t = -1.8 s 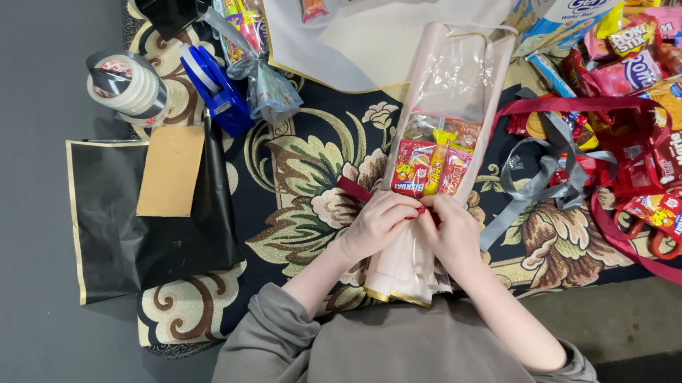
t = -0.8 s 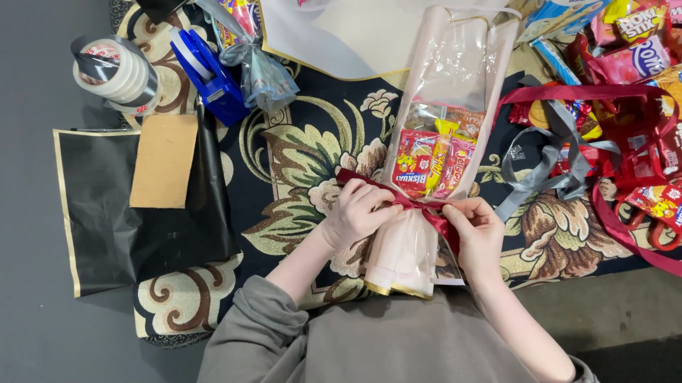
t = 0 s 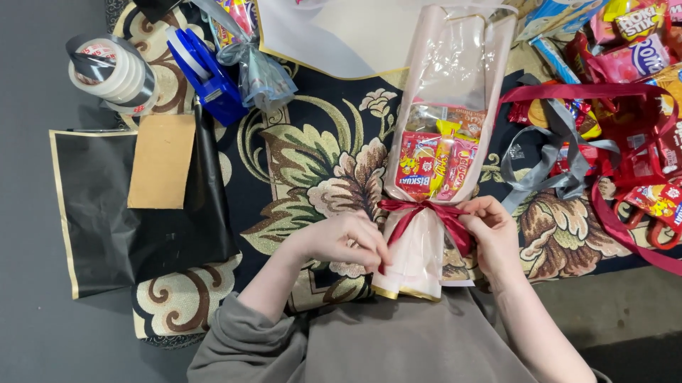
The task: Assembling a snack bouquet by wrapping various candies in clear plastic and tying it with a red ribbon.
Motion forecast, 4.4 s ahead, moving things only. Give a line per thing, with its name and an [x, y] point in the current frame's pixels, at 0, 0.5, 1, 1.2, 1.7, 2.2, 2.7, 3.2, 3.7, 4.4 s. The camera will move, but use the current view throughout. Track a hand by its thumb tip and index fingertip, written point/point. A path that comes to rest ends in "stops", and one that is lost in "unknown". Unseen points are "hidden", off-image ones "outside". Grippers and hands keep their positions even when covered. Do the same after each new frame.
red satin ribbon: [425, 206] [426, 205] [414, 196] [414, 194] [411, 193] [420, 196] [424, 196] [427, 192] [436, 194] [406, 197]
left hand: [385, 239]/[374, 251] [397, 208]/[397, 202] [376, 184]/[382, 184] [370, 180]/[378, 182] [373, 178]/[380, 170] [420, 218]/[407, 213] [424, 215]/[412, 219] [425, 193]/[426, 191] [429, 197]/[424, 201] [363, 178]/[366, 178]
right hand: [459, 217]/[462, 209] [458, 212]/[461, 210] [461, 204]/[464, 205] [461, 203]/[463, 202] [456, 199]/[462, 197] [463, 192]/[459, 187] [471, 200]/[470, 188] [457, 199]/[461, 180] [450, 196]/[455, 201] [477, 198]/[469, 191]

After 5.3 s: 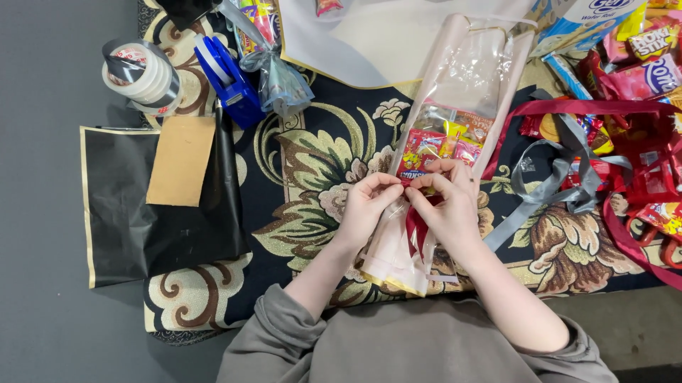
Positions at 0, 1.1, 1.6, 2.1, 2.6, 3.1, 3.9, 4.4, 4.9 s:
snack bouquet in pink and clear wrap: [444, 151] [445, 155] [414, 160] [405, 171] [401, 136] [467, 170] [485, 160] stops
red satin ribbon: [412, 202] [418, 204] [337, 195] [322, 195] outside [491, 83] [487, 79] stops
red satin ribbon: [654, 110] [654, 110] [654, 110] [654, 110] [654, 110] [654, 110] [521, 177] [417, 199] [354, 223]
left hand: [402, 187]/[403, 181] [419, 147]/[409, 145] [404, 186]/[409, 179] [375, 217]/[389, 209] [326, 119]/[317, 109] [443, 120]/[435, 130] [526, 189]/[540, 159] [294, 151]/[292, 176] [409, 237]/[400, 234]
right hand: [408, 192]/[413, 188] [467, 172]/[481, 155] [420, 156]/[425, 158] [366, 142]/[377, 135] [471, 144]/[475, 97] [506, 167]/[514, 155] [541, 182]/[544, 174] [551, 251]/[551, 263] [505, 237]/[504, 236]

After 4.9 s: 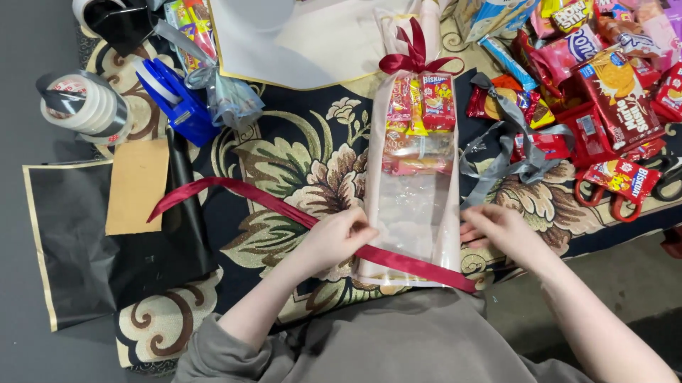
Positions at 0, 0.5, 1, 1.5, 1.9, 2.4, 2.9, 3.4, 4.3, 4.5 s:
snack bouquet in pink and clear wrap: [418, 145] [404, 144] [440, 115] [405, 139] stops
red satin ribbon: [417, 65] [414, 66] [423, 45] [418, 58] stops
red satin ribbon: [309, 221] [297, 217] [311, 179] [337, 159] [346, 159] [453, 196] [454, 176] [452, 173] [399, 102] [421, 96]
left hand: [369, 227]/[362, 226] [341, 242]/[339, 238] [373, 180]/[372, 171] [452, 264]/[458, 241] [414, 259]/[425, 268] [337, 158]/[333, 157] [309, 165]/[299, 169] [339, 128]/[349, 122] [397, 122]/[400, 136] [411, 116]/[419, 110]
right hand: [463, 214]/[464, 214] [432, 206]/[423, 211] [491, 157]/[460, 153] [435, 192]/[425, 192] [449, 184]/[453, 207] [478, 195]/[479, 202] [527, 170]/[513, 170] [521, 159]/[512, 146] [438, 118]/[452, 95] [438, 132]/[443, 125]

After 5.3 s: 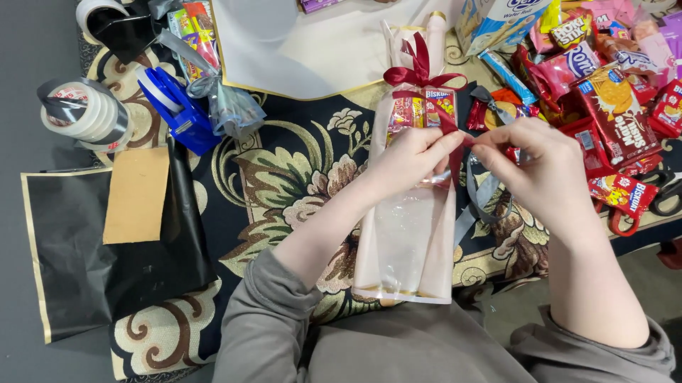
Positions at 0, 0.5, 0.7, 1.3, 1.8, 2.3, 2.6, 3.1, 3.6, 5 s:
red satin ribbon: [456, 144] [451, 175] [445, 173] [414, 175] [410, 182] [412, 193] [399, 190] [392, 194] [394, 198] [396, 202]
left hand: [460, 139]/[445, 162] [443, 158]/[460, 156] [444, 164]/[459, 161] [370, 172]/[382, 182] [344, 168]/[353, 184] [343, 166]/[350, 182] [337, 158]/[343, 174] [304, 158]/[311, 174] [289, 157]/[286, 177] [333, 201]/[332, 203]
right hand: [471, 154]/[475, 155] [449, 167]/[434, 153] [449, 165]/[445, 160] [482, 162]/[482, 165] [483, 161]/[483, 165] [472, 168]/[469, 175] [437, 202]/[455, 203] [447, 209]/[470, 216] [474, 213]/[495, 219] [480, 198]/[489, 205]

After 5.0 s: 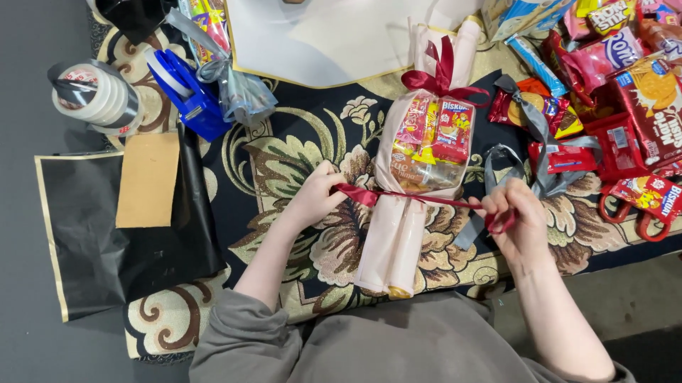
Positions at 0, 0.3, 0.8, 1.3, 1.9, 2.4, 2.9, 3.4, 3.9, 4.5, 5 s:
left hand: [344, 192]/[343, 194] [336, 176]/[328, 162] [361, 175]/[370, 175] [346, 167]/[355, 176] [353, 162]/[353, 179] [361, 167]/[362, 180] [377, 174]/[380, 192] [377, 164]/[378, 180] [361, 148]/[365, 164] [383, 193]/[378, 186] [377, 199]/[378, 198]
right hand: [500, 195]/[509, 203] [437, 206]/[464, 180] [435, 204]/[463, 179] [487, 195]/[485, 205] [484, 182]/[491, 204] [463, 194]/[472, 212] [449, 202]/[463, 201] [443, 213]/[454, 207] [439, 214]/[453, 225] [437, 210]/[446, 221] [448, 214]/[449, 218]

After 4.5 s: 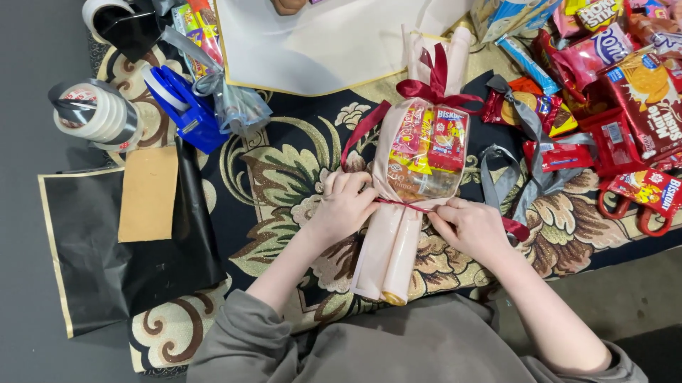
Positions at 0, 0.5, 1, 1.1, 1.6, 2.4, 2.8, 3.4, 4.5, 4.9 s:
red satin ribbon: [405, 204] [409, 205] [409, 207] [410, 206] [419, 203] [416, 208] [424, 206] [423, 196] [429, 205] [361, 201]
left hand: [378, 199]/[372, 192] [371, 206]/[372, 204] [355, 207]/[354, 210] [355, 208]/[354, 212] [367, 189]/[373, 193] [354, 198]/[353, 210] [398, 198]/[409, 203] [429, 203]/[434, 189] [422, 193]/[430, 198] [424, 199]/[430, 199]
right hand: [432, 214]/[442, 225] [443, 218]/[444, 221] [469, 227]/[471, 229] [473, 224]/[476, 230] [505, 190]/[496, 202] [493, 189]/[482, 204] [480, 195]/[471, 202] [442, 203]/[428, 193] [448, 201]/[441, 198] [423, 210]/[422, 213]

